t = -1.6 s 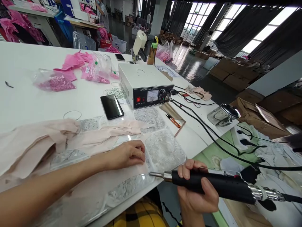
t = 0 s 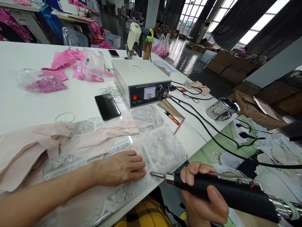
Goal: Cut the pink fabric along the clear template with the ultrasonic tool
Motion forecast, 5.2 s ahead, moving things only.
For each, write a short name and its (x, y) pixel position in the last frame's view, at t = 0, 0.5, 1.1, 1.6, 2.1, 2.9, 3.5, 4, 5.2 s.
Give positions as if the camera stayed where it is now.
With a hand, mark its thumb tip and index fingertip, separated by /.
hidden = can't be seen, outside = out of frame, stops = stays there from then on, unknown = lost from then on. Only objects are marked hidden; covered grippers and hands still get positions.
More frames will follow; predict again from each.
black handheld ultrasonic tool: (224, 192) (224, 192) (227, 197) (226, 197) (227, 196) (226, 200) (229, 202) (227, 198) (225, 192)
pale pink fabric panel: (87, 201) (90, 198) (89, 199) (90, 198) (89, 198) (90, 200) (96, 195) (97, 196) (95, 197)
right hand: (212, 185)/(203, 173) (209, 187)/(199, 175) (209, 189)/(200, 178) (209, 190)/(198, 179) (208, 189)/(200, 178) (204, 193)/(197, 181) (202, 193)/(195, 182) (201, 188)/(194, 178) unknown

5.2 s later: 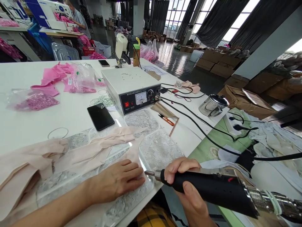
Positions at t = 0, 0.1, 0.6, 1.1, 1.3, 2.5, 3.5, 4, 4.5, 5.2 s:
black handheld ultrasonic tool: (216, 191) (215, 191) (218, 194) (220, 195) (221, 195) (193, 181) (199, 183) (202, 184) (198, 183) (201, 181)
pale pink fabric panel: (92, 214) (92, 214) (118, 193) (120, 189) (121, 188) (83, 226) (106, 212) (103, 217) (106, 211) (123, 194)
left hand: (139, 181)/(146, 182) (139, 182)/(146, 182) (125, 187)/(138, 185) (128, 186)/(142, 181) (127, 185)/(140, 180) (132, 187)/(138, 186) (135, 187)/(142, 180) (135, 188)/(143, 181) (135, 188)/(142, 181) (134, 185)/(141, 181)

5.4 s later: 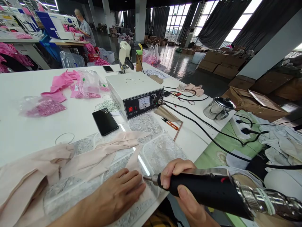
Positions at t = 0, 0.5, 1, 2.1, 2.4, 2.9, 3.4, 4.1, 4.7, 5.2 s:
black handheld ultrasonic tool: (207, 190) (202, 187) (215, 201) (198, 179) (193, 176) (211, 197) (210, 198) (215, 207) (216, 212) (199, 205)
pale pink fabric panel: (127, 202) (129, 201) (132, 206) (128, 206) (127, 205) (134, 213) (118, 208) (121, 205) (120, 208) (104, 223)
left hand: (141, 193)/(148, 189) (139, 195)/(147, 189) (136, 192)/(145, 185) (136, 188)/(141, 185) (136, 189)/(141, 186) (137, 202)/(145, 194) (133, 173)/(143, 169) (132, 177)/(135, 177) (132, 193)/(140, 178) (132, 209)/(136, 185)
right hand: (179, 189)/(176, 176) (173, 186)/(173, 176) (183, 199)/(180, 187) (172, 176)/(168, 167) (169, 173)/(166, 166) (183, 192)/(178, 182) (181, 197)/(176, 184) (180, 206)/(178, 186) (182, 207)/(178, 189) (184, 208)/(174, 194)

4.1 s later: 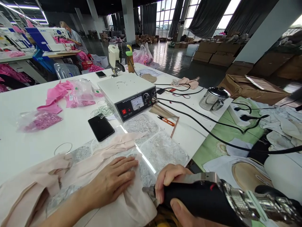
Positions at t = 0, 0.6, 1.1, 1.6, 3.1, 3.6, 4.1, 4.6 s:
black handheld ultrasonic tool: (203, 201) (203, 207) (187, 201) (191, 202) (184, 183) (185, 176) (183, 174) (180, 168)
pale pink fabric panel: (120, 208) (119, 211) outside (109, 226) (112, 223) stops
left hand: (130, 179)/(133, 179) (131, 195)/(138, 179) (132, 210)/(135, 186) (132, 208)/(138, 186) (132, 210)/(139, 187) (131, 209)/(139, 187) (132, 210)/(139, 187) (131, 212)/(139, 187)
right hand: (170, 204)/(167, 184) (171, 204)/(167, 187) (174, 206)/(164, 192) (181, 200)/(167, 197) (161, 183)/(159, 178) (164, 174)/(160, 169) (161, 172)/(159, 168) (160, 166)/(157, 162)

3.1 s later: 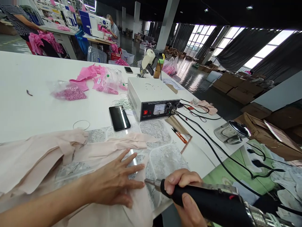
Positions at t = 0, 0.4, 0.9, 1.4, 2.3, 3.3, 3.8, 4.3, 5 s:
black handheld ultrasonic tool: (210, 204) (210, 198) (207, 194) (206, 187) (206, 185) (212, 203) (219, 221) stops
pale pink fabric panel: (113, 213) (114, 213) (114, 212) (113, 212) (102, 217) outside outside outside (20, 222)
left hand: (134, 208)/(144, 188) (134, 207)/(145, 188) (134, 209)/(144, 188) (131, 209)/(143, 188) (113, 190)/(118, 180) (54, 225)/outside outside outside outside
right hand: (185, 194)/(181, 189) (187, 186)/(183, 181) (183, 184)/(180, 178) (184, 177)/(180, 172) (201, 182)/(200, 177) unknown

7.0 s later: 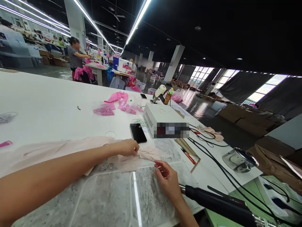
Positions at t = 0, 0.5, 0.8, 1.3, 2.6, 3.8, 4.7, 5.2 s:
black handheld ultrasonic tool: (222, 206) (222, 206) (222, 206) (222, 206) hidden (212, 181) (208, 173) (206, 171)
small pale pink fabric piece: (142, 155) (146, 162) (127, 194) (138, 195) (148, 186) stops
left hand: (140, 153)/(140, 149) (139, 176)/(136, 180) (122, 187)/(112, 192) (119, 209)/(117, 217) (149, 184)/(160, 179) (149, 182)/(159, 179) (148, 182)/(157, 180) (148, 181)/(156, 180)
right hand: (157, 167)/(154, 162) (154, 168)/(149, 158) (155, 184)/(146, 178) (164, 189)/(153, 187) unknown

